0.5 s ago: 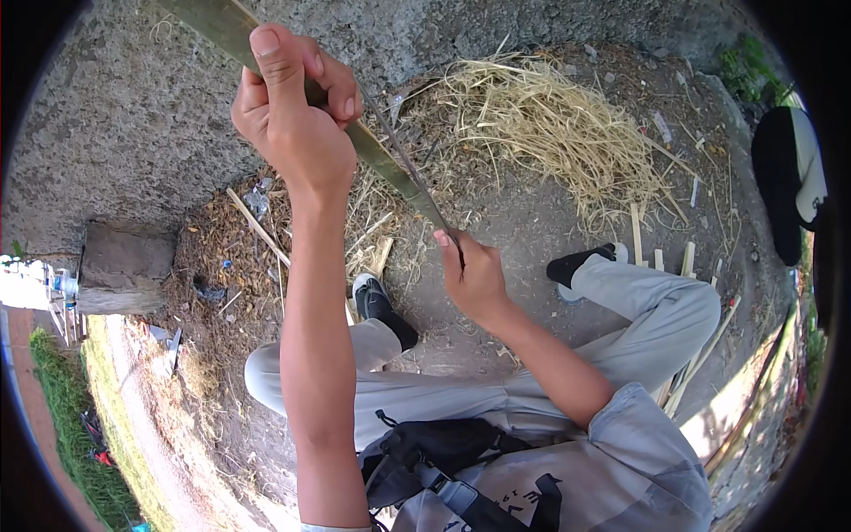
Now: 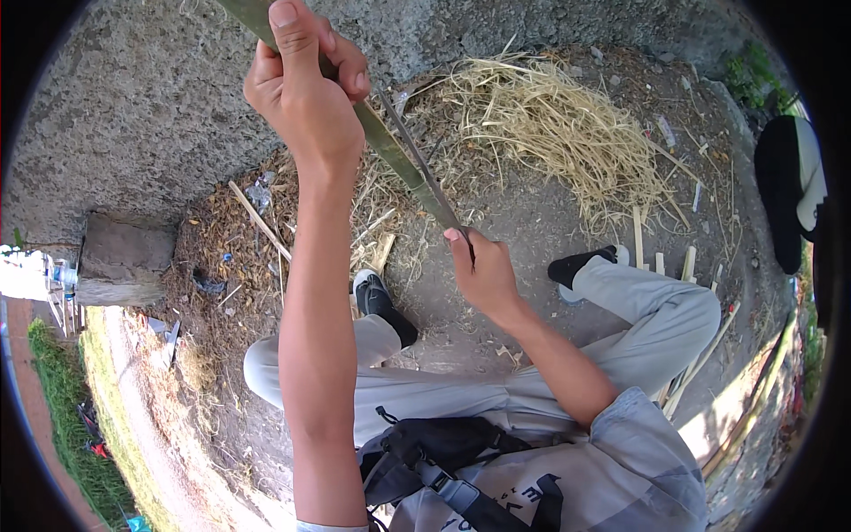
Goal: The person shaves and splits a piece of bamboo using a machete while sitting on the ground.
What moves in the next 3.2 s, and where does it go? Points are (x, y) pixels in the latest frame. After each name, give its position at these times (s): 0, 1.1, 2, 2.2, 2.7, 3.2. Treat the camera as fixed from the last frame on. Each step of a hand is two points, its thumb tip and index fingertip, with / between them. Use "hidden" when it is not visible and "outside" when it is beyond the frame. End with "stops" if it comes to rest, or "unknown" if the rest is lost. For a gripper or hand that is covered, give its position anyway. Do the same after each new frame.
long green bamboo strip: (374, 130) (368, 129) (392, 126) (375, 130) (316, 160) (352, 190)
machete with dark blade: (428, 177) (436, 200) (482, 262) (482, 261) (470, 218) (402, 194)
left hand: (277, 3)/(321, 41) (267, 9)/(315, 42) (297, 0)/(336, 42) (263, 25)/(313, 60) (167, 89)/(226, 112) (272, 83)/(277, 152)
right hand: (453, 232)/(457, 248) (460, 245)/(463, 254) (493, 281)/(500, 286) (492, 282)/(499, 289) (480, 246)/(492, 267) (453, 248)/(441, 259)

